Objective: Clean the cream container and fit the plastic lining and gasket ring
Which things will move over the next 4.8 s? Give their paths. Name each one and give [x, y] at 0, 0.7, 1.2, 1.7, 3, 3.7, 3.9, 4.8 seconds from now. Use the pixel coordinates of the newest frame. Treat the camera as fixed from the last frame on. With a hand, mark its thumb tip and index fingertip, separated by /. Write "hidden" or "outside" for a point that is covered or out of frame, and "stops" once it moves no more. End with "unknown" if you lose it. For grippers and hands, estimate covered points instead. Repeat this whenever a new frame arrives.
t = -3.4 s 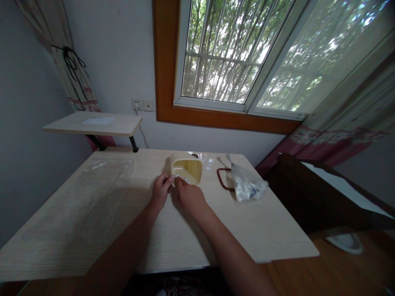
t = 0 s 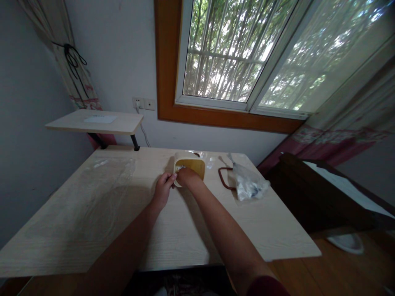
small white wipe: [180, 169] hidden hidden [181, 170] [176, 177] [177, 181] [178, 181] [182, 177]
right hand: [175, 177]/[179, 177] [179, 176]/[182, 177] [179, 176]/[183, 177] [178, 176]/[180, 177] [177, 182]/[176, 177] [182, 193]/[176, 183] [182, 192]/[177, 183] [187, 182]/[185, 180]

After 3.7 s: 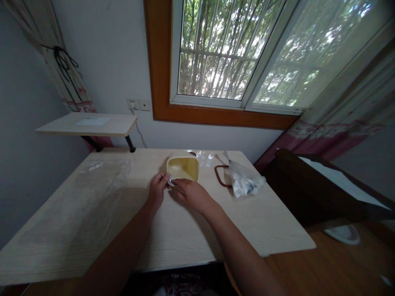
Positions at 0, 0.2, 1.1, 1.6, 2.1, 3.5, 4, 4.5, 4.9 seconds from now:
small white wipe: [171, 181] [172, 181] [177, 177] [180, 177] [181, 178] [174, 178] [171, 179] [180, 176] [169, 178]
left hand: [169, 174]/[167, 181] [169, 174]/[167, 181] [173, 175]/[172, 179] [167, 174]/[161, 172] [162, 172]/[160, 176] [169, 174]/[166, 181] stops
right hand: [176, 193]/[171, 183] [177, 192]/[172, 183] [181, 182]/[180, 180] [183, 180]/[180, 180] [186, 180]/[183, 181] [177, 191]/[174, 177] [178, 194]/[172, 178] [183, 191]/[179, 178] [173, 193]/[169, 176]

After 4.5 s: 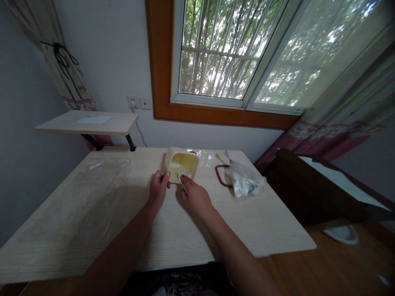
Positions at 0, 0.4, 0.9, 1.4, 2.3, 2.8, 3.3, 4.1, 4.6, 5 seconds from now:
small white wipe: [181, 176] [170, 178] [172, 177] [182, 174] [170, 178] [181, 175] [175, 176] [173, 177] [180, 173] [182, 172]
right hand: [184, 191]/[180, 177] [174, 193]/[170, 176] [180, 192]/[174, 177] [184, 189]/[180, 175] [176, 194]/[170, 177] [184, 191]/[180, 176] [178, 190]/[175, 175] [178, 191]/[174, 176] [180, 186]/[179, 174] [184, 185]/[181, 174]

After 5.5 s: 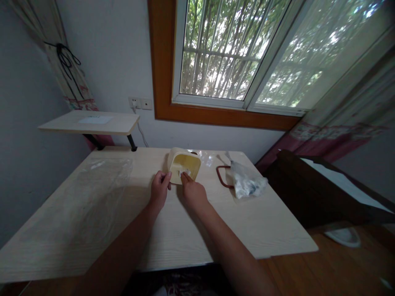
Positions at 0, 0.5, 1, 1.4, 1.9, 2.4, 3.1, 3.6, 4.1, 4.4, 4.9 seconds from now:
small white wipe: [183, 173] [178, 175] [171, 179] [171, 179] [171, 180] [172, 179] [174, 177] [174, 175] [175, 173] [175, 172] hidden
right hand: [186, 186]/[182, 174] [181, 188]/[178, 176] [173, 192]/[171, 176] [174, 191]/[172, 176] [175, 187]/[171, 179] [174, 184]/[174, 183] [176, 177]/[177, 177] [176, 175]/[178, 175] [176, 174]/[178, 174] [175, 174]/[178, 174] [173, 173]/[173, 173]

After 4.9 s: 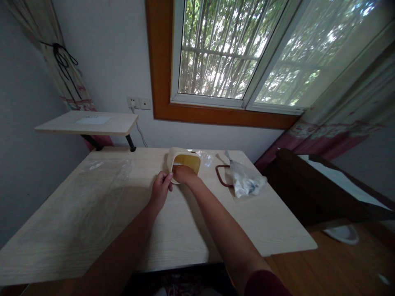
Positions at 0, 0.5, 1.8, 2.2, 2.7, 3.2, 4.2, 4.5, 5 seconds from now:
cream square container: [184, 166] [184, 166] [182, 166] [181, 166] [180, 165] [177, 165] stops
small white wipe: hidden hidden [184, 175] [184, 175] [182, 175] [182, 176] [172, 178] [176, 178] [182, 178]
left hand: [171, 174]/[169, 181] [171, 174]/[169, 181] [168, 173]/[166, 180] [167, 172]/[165, 180] [166, 171]/[166, 179] [163, 171]/[164, 178] [166, 173]/[166, 179] [159, 170]/[159, 173] [161, 169]/[158, 171]
right hand: [172, 173]/[173, 172] [172, 175]/[172, 175] [186, 187]/[181, 177] [186, 182]/[183, 177] [187, 183]/[181, 178] [186, 183]/[181, 179] [174, 186]/[175, 184] [180, 186]/[178, 183] [188, 185]/[182, 182]

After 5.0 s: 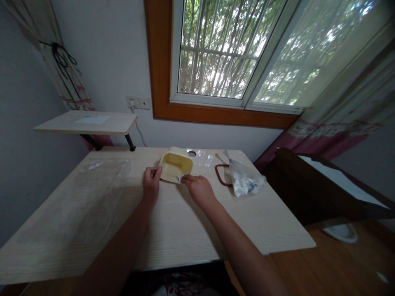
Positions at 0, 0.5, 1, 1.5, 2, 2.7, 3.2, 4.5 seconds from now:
small white wipe: [181, 177] [172, 176] [180, 175] [181, 175] [174, 177] [171, 178] [167, 174] hidden
left hand: [160, 168]/[158, 171] [167, 172]/[165, 176] [168, 173]/[166, 178] [169, 173]/[166, 178] [169, 173]/[166, 178] [169, 173]/[166, 178] [166, 171]/[163, 176] [169, 173]/[165, 179]
right hand: [187, 185]/[182, 182] [176, 190]/[172, 178] [182, 189]/[178, 177] [181, 190]/[178, 177] [178, 190]/[173, 177] [178, 184]/[175, 183] [170, 178]/[170, 176] [172, 174]/[177, 172]

